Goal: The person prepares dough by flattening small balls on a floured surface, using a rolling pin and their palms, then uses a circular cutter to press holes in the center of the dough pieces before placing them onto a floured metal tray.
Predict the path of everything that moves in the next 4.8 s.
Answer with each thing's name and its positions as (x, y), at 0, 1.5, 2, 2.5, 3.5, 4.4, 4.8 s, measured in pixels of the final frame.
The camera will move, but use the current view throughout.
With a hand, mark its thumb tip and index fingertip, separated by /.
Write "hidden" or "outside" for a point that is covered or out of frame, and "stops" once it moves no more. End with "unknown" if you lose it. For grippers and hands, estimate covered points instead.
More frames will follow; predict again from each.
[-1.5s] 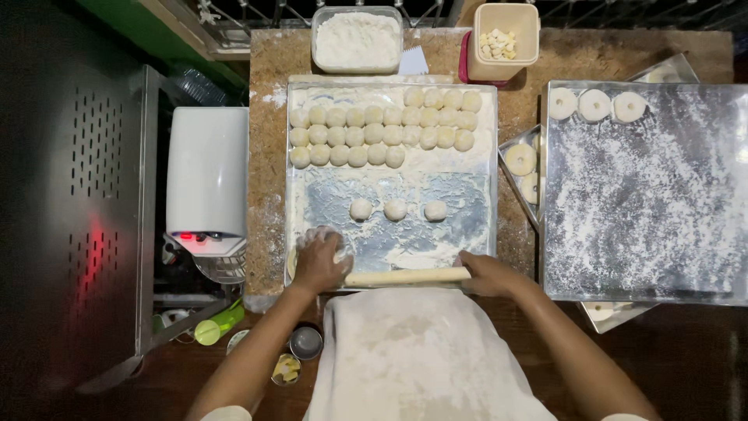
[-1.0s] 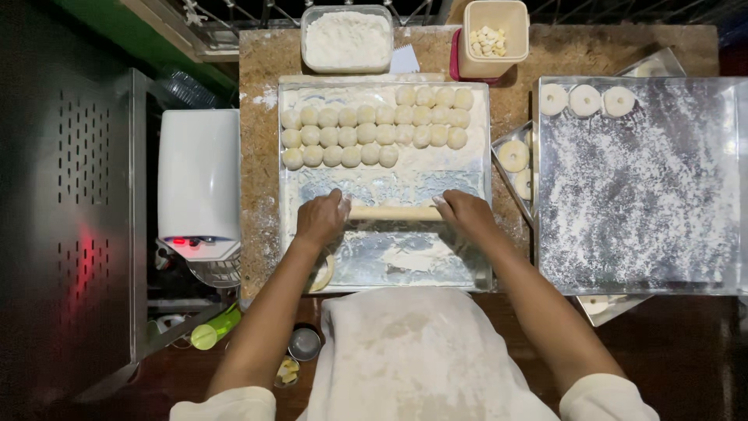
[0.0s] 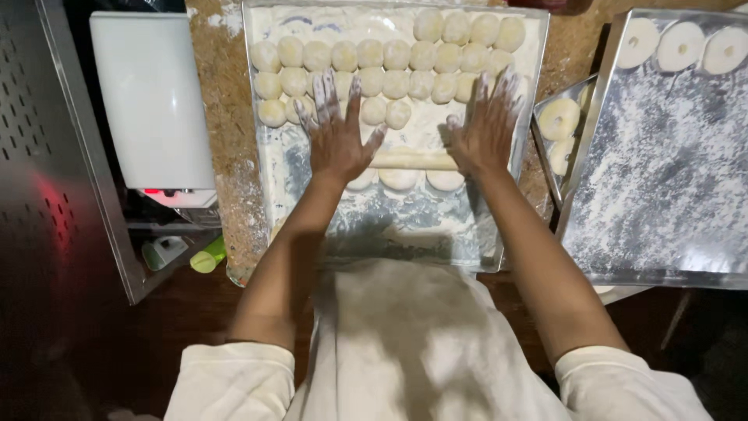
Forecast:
wooden rolling pin: (409, 160) (396, 263) (396, 263) (396, 263) (408, 225) (415, 205) (404, 242)
wooden ring cutter: (290, 237) (290, 237) (290, 237) (290, 237) (290, 237) (290, 237) (302, 247)
round dough piece: (399, 178) (394, 211) (382, 261) (422, 283) stops
round dough piece: (444, 178) (453, 180) (453, 180) (453, 197) (479, 228) stops
left hand: (385, 133)/(358, 94) (361, 184)/(370, 155) (344, 185)/(343, 172) (344, 186)/(343, 172) (349, 232)/(357, 209) (387, 216)/(362, 162) (325, 269)/(304, 228)
right hand: (450, 128)/(482, 88) (412, 183)/(407, 162) (416, 198)/(424, 169) (461, 193)/(470, 169) (465, 237)/(460, 216) (439, 207)/(466, 161) (455, 253)/(462, 231)

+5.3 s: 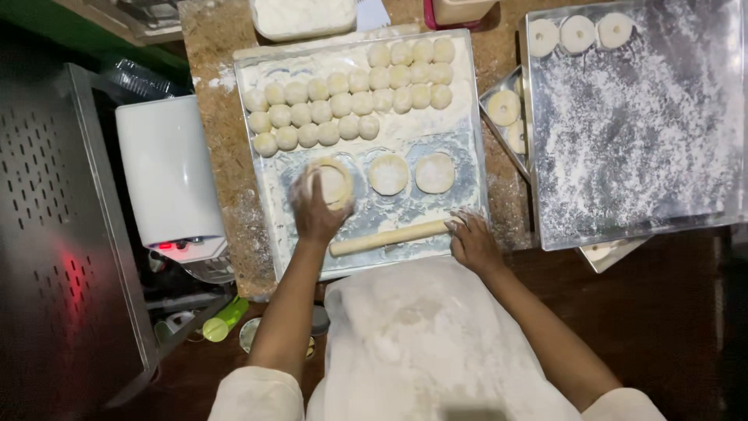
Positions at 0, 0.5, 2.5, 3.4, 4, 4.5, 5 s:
wooden ring cutter: (328, 185) (332, 169) (316, 176) (398, 179) (384, 181) (379, 188) (371, 178)
round dough piece: (331, 185) (336, 170) (315, 175) (307, 192) stops
round dough piece: (388, 174) (388, 174) (388, 174) (405, 182) (398, 180) (391, 182) (378, 173)
left hand: (358, 207)/(326, 171) (359, 206)/(328, 177) (352, 197)/(307, 171) (413, 208)/(392, 165) (400, 200)/(378, 162) (393, 208)/(381, 168) (386, 211)/(372, 170)
right hand: (452, 239)/(447, 225) (448, 242)/(454, 228) (470, 223)/(474, 216) (459, 224)/(464, 229) (456, 222)/(463, 224) (454, 228)/(464, 233) (453, 229)/(462, 233)

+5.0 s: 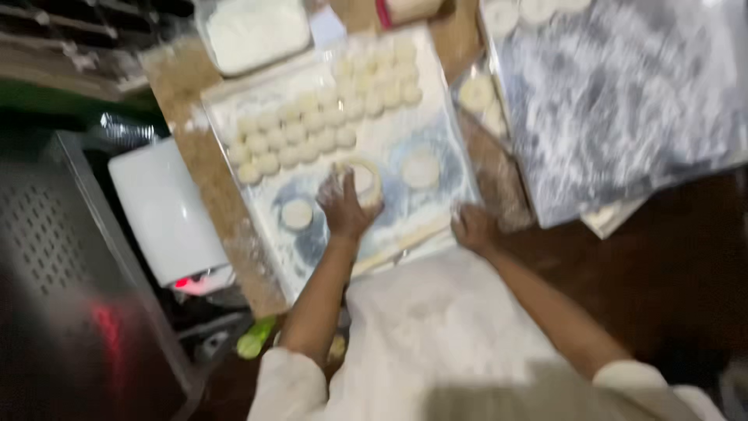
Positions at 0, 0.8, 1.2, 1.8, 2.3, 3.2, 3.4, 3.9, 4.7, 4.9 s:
wooden ring cutter: (356, 182) (345, 184) (415, 157) (426, 163) (426, 169) (425, 175) (412, 167) (417, 154) (367, 173) (342, 189)
round dough piece: (359, 180) (349, 183) (357, 170) (357, 170) (357, 170) (357, 170) (357, 170) (357, 170) (345, 182) (342, 184)
round dough piece: (420, 170) (420, 170) (430, 158) (438, 160) (440, 171) (435, 172) (418, 163) (417, 147) (410, 145) (410, 145)
left hand: (380, 208)/(357, 172) (379, 187)/(330, 167) (437, 173)/(411, 135) (441, 194)/(432, 150) (437, 200)/(428, 157) (442, 196)/(432, 155) (436, 197)/(424, 153) (438, 182)/(426, 138) (397, 190)/(357, 167) (372, 203)/(331, 179)
right hand: (449, 212)/(460, 215) (455, 201)/(458, 197) (459, 203)/(459, 197) (459, 208)/(461, 200) (453, 211)/(456, 209) (457, 208)/(457, 203) (454, 214)/(458, 212) (461, 201)/(463, 198) (458, 209)/(459, 208) (458, 200)/(459, 203)

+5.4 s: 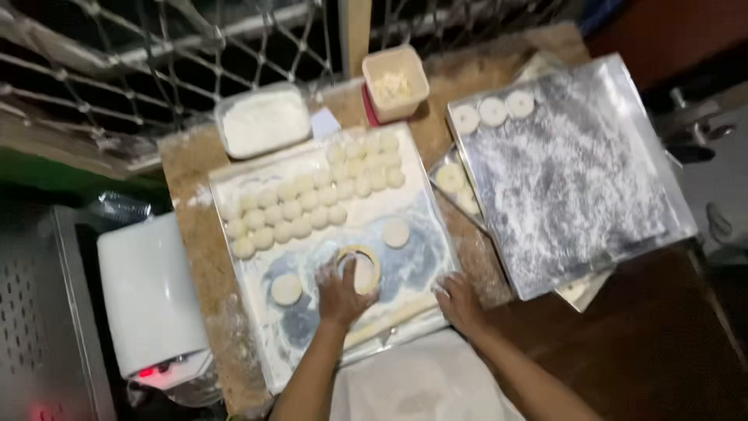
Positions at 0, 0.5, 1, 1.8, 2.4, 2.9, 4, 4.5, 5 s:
wooden ring cutter: (356, 269) (287, 327) (292, 338) stops
round dough piece: (361, 274) (361, 248) stops
small metal hole cutter: hidden hidden hidden (343, 334) (271, 298) (277, 297) (326, 273) (362, 256) (365, 247)
left hand: (379, 283)/(350, 249) (313, 348)/(273, 317) (327, 351)/(334, 331) (339, 326)/(348, 323) (270, 289)/(278, 288) (276, 291)/(283, 290) (329, 265)/(336, 266) (362, 249)/(366, 251) (361, 240)/(368, 244)
right hand: (438, 287)/(442, 285) (386, 340)/(408, 334) (379, 335)/(398, 335) (351, 342)/(349, 325) (398, 310)/(396, 295) (400, 308)/(400, 296) (425, 290)/(438, 294) stops

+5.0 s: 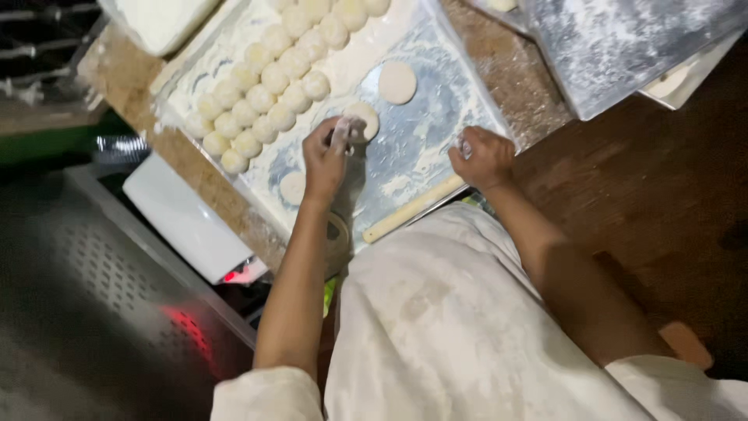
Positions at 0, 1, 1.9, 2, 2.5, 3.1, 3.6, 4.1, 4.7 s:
round dough piece: (360, 122) hidden (351, 124) (352, 123) (354, 158) (374, 168) (386, 168) (387, 168) (394, 157)
round dough piece: (396, 82) (396, 82) (389, 118) (397, 123) (442, 68) outside outside outside outside
small metal hole cutter: (348, 130) (394, 93) hidden hidden hidden hidden hidden hidden hidden
left hand: (339, 124)/(351, 124) (399, 85)/(403, 93) (357, 131)/(331, 113) (359, 132)/(332, 116) (354, 158)/(335, 156) (359, 170)/(358, 165) (371, 168)/(370, 164) (370, 170)/(372, 162) (380, 159)/(378, 153)
right hand: (450, 150)/(464, 150) (455, 151)/(467, 153) (395, 124)/(384, 107) (403, 128)/(393, 116) (474, 33)/(449, 21) outside outside outside outside

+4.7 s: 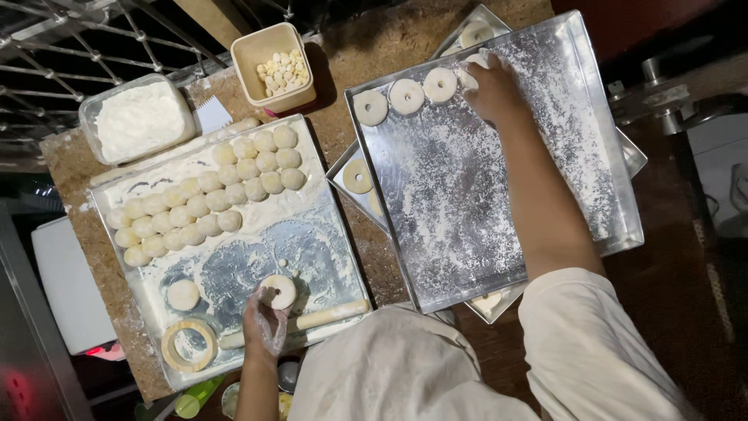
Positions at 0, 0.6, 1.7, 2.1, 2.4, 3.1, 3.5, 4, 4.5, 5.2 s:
round dough piece: (182, 295) (182, 295) (182, 295) (182, 295) (182, 295) (181, 292) (202, 298) (189, 295) (204, 311) (233, 305)
round dough piece: (277, 291) (283, 290) (522, 74) (509, 59) (510, 58) (446, 96) stops
small dough scraps: (289, 268) (289, 268) (289, 268) (289, 268) (289, 268) (289, 268) (277, 262) (300, 245) (263, 242) hidden
left hand: (262, 291)/(266, 283) (268, 288)/(271, 280) (279, 267)/(298, 249) (282, 264)/(298, 250) (278, 259)/(296, 245) (186, 302)/(159, 290) (207, 306)/(198, 306) (173, 300)/(177, 286) (186, 311)/(193, 301) (200, 316)/(227, 285)
right hand: (466, 94)/(466, 67) (439, 102)/(447, 67) (521, 80)/(558, 61) (502, 77)/(506, 44) (504, 78)/(500, 46) (373, 204)/(368, 179) (292, 282)/(273, 270) (286, 250)/(292, 236) (256, 249)/(253, 236) (275, 179)/(257, 189)

